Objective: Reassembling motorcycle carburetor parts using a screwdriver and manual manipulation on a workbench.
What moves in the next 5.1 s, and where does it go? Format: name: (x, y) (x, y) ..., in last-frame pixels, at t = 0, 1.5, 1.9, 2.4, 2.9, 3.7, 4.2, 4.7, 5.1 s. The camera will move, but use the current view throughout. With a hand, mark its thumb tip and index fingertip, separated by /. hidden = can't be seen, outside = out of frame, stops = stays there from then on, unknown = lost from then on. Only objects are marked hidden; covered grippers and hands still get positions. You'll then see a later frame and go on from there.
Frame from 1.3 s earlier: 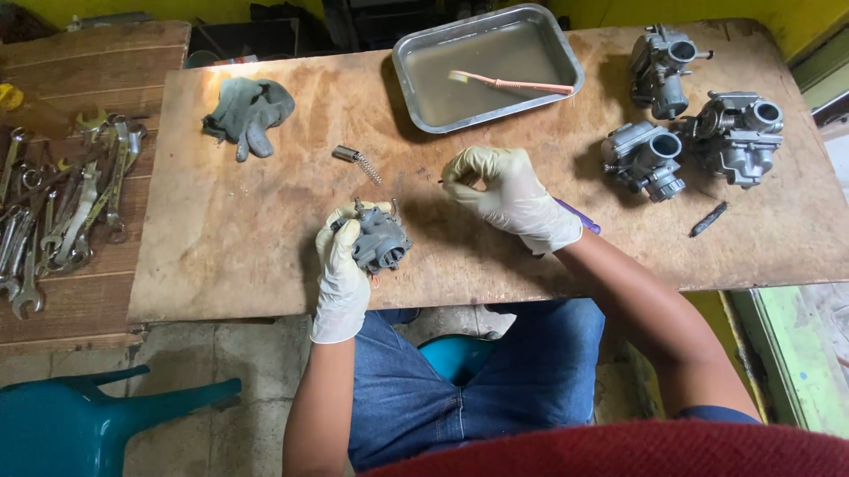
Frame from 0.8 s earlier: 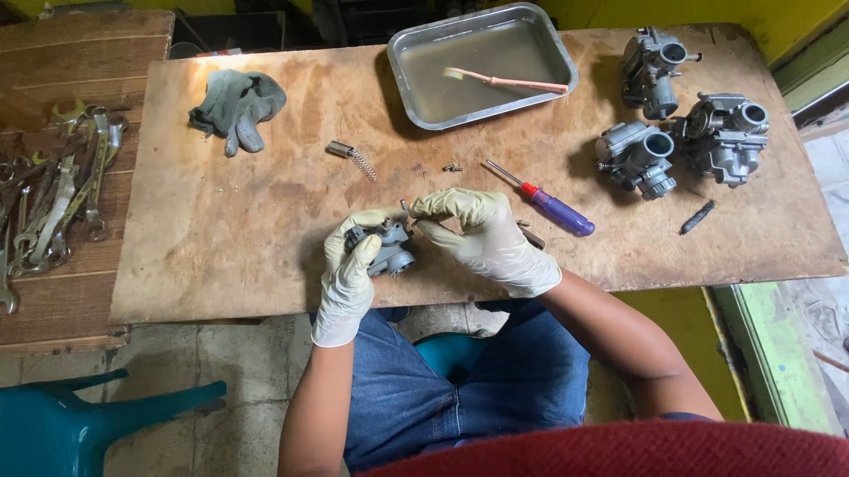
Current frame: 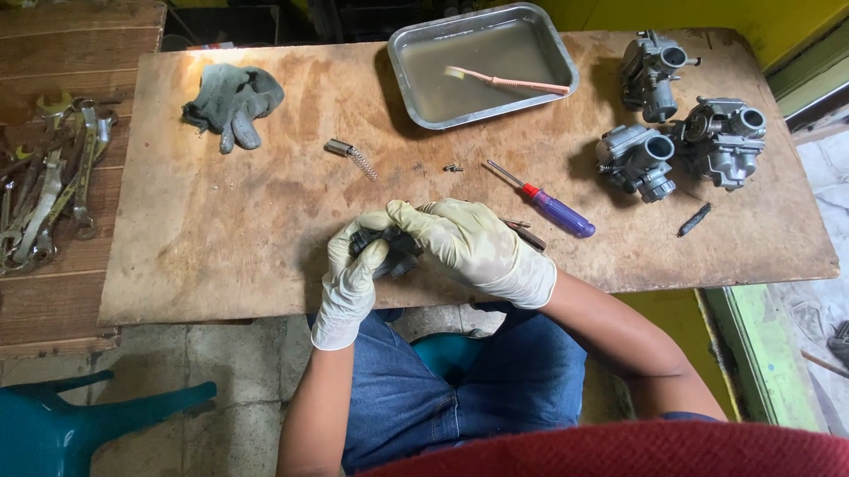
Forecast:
left hand: (394, 240)/(387, 224) (405, 241)/(405, 231) (410, 247)/(401, 228) (399, 242)/(400, 218) (403, 244)/(402, 218) (407, 247)/(403, 219) (408, 246)/(394, 223) (402, 248)/(403, 224) (399, 243)/(403, 227)
right hand: (415, 231)/(389, 205) (402, 237)/(401, 221) (409, 227)/(405, 224) (398, 238)/(400, 230) (407, 229)/(405, 227) (399, 235)/(403, 225) stops

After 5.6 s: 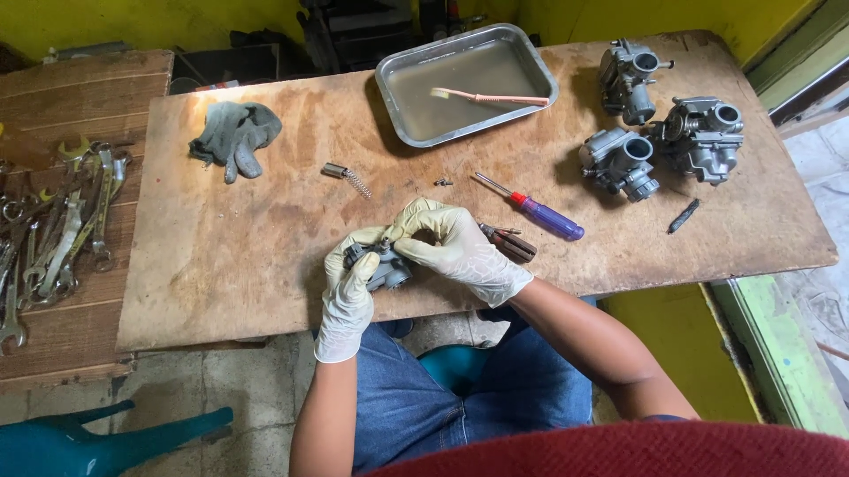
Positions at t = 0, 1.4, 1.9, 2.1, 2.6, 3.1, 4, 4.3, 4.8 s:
small metal screw: (442, 182) hidden (443, 159) (442, 163) hidden hidden hidden hidden hidden
left hand: (392, 255)/(395, 242) (377, 246)/(386, 237) (364, 247)/(395, 237) (369, 250)/(398, 241) (376, 242)/(379, 227) (378, 254)/(373, 235) (371, 244)/(381, 233) (378, 248)/(376, 231) (372, 243)/(387, 229)
right hand: (389, 247)/(393, 243) (434, 186)/(446, 182) (444, 192)/(448, 186) (444, 193)/(449, 186) (379, 254)/(388, 251) (379, 255)/(392, 250) (385, 253)/(396, 246) (383, 259)/(398, 248) (424, 212)/(429, 201)

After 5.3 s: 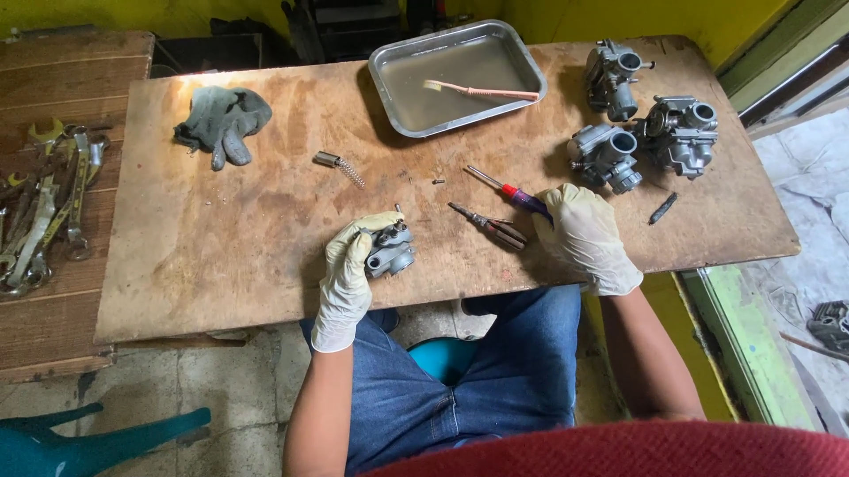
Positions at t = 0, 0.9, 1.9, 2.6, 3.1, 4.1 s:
purple-handled screwdriver with red collar: (521, 197) (473, 217) (457, 225) (420, 198) (431, 192) (417, 198)
left hand: (367, 233)/(394, 223) (386, 238)/(395, 227) (400, 239)/(405, 229) (377, 239)/(384, 224) (377, 241)/(382, 225) (352, 257)/(358, 233)
right hand: (535, 219)/(542, 200) (469, 220)/(484, 194) (448, 234)/(458, 208) (396, 217)/(388, 155) (402, 197)/(400, 149) (401, 196)/(384, 144)

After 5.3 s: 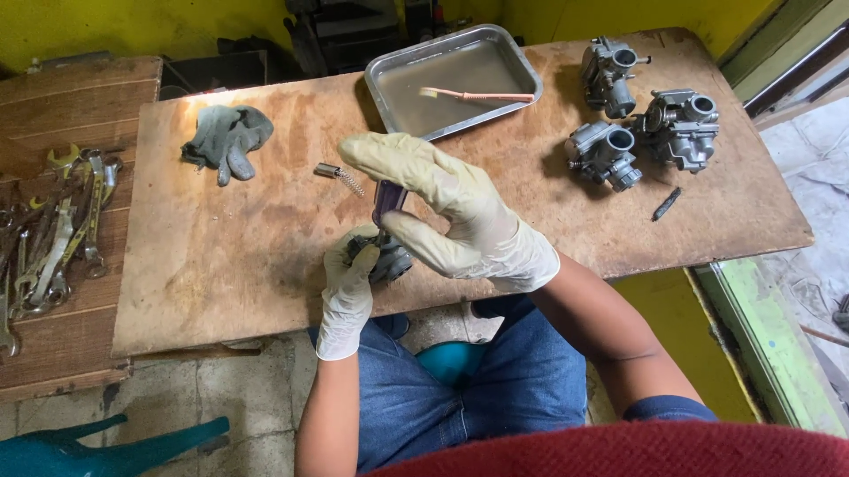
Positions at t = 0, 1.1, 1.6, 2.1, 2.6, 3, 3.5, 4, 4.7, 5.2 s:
purple-handled screwdriver with red collar: (389, 201) (396, 203) (401, 205) (397, 198) (396, 210) (397, 206) (407, 197) (394, 198) stops
right hand: (371, 224)/(361, 152) (375, 217)/(369, 147) (374, 216)/(369, 156) (380, 213)/(369, 156) (390, 215)/(370, 170) (373, 222)/(372, 165) (375, 210)/(371, 144) (380, 208)/(372, 158) (384, 217)/(376, 155) (376, 221)/(366, 156)

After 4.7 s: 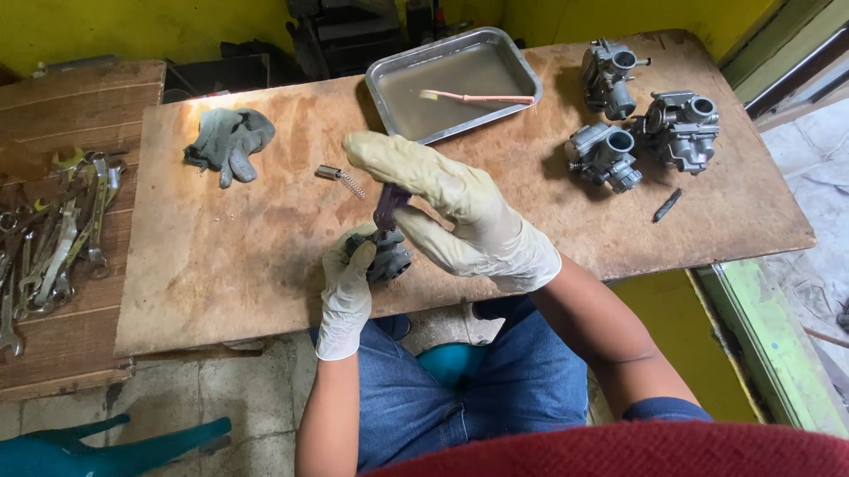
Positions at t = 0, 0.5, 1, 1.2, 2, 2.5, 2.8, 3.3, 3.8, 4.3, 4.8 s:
purple-handled screwdriver with red collar: (389, 207) (389, 204) (393, 202) (399, 201) (394, 215) (411, 189) (447, 175) (436, 175) (421, 172) stops
left hand: (371, 242)/(378, 228) (373, 244)/(382, 233) (369, 244)/(371, 229) (372, 241)/(381, 228) (364, 246)/(361, 227) (367, 245)/(365, 229) (367, 245)/(364, 232) (371, 242)/(379, 225) (370, 247)/(364, 232) (372, 245)/(365, 232) (373, 241)/(375, 225)
right hand: (382, 218)/(374, 156) (374, 221)/(364, 156) (372, 218)/(363, 158) (371, 223)/(367, 163) (375, 222)/(361, 180) (407, 190)/(413, 136) (445, 160)/(457, 96) (434, 165)/(439, 102) (422, 167)/(420, 98) (411, 176)/(407, 113) (409, 174)/(414, 101)

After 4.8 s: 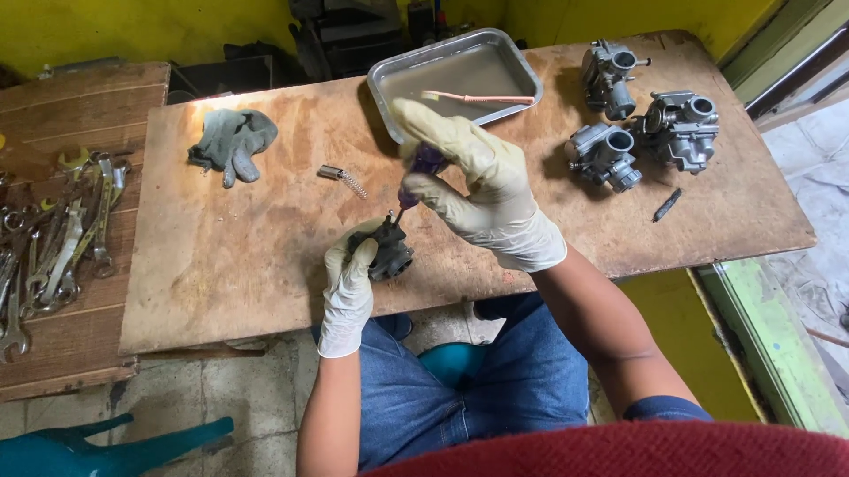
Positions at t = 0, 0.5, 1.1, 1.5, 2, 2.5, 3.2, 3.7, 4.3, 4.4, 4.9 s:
small grey carburetor body: (385, 250) (385, 250) (382, 245) (383, 250) (379, 244) (417, 259) (445, 281) (444, 272) (414, 234) (417, 238) (416, 243)
purple-handled screwdriver with red collar: (417, 176) (411, 181) (400, 175) (389, 162) (399, 162) (526, 248) (528, 307) (530, 283) (496, 247) (497, 245) (497, 254)
left hand: (372, 243)/(374, 228) (371, 243)/(376, 229) (378, 245)/(381, 225) (385, 249)/(385, 228) (388, 245)/(384, 224) (434, 260)/(426, 243) (466, 302)/(451, 264) (450, 273)/(460, 244) (416, 236)/(429, 211) (414, 237)/(429, 215) (414, 236)/(424, 223)
right hand: (404, 177)/(408, 105) (399, 182)/(394, 130) (404, 165)/(373, 133) (373, 139)/(361, 153) (399, 123)/(389, 135) (550, 255)/(549, 235) (547, 324)/(542, 311) (549, 296)/(536, 287) (505, 257)/(499, 244) (509, 255)/(502, 243) (505, 262)/(497, 244)

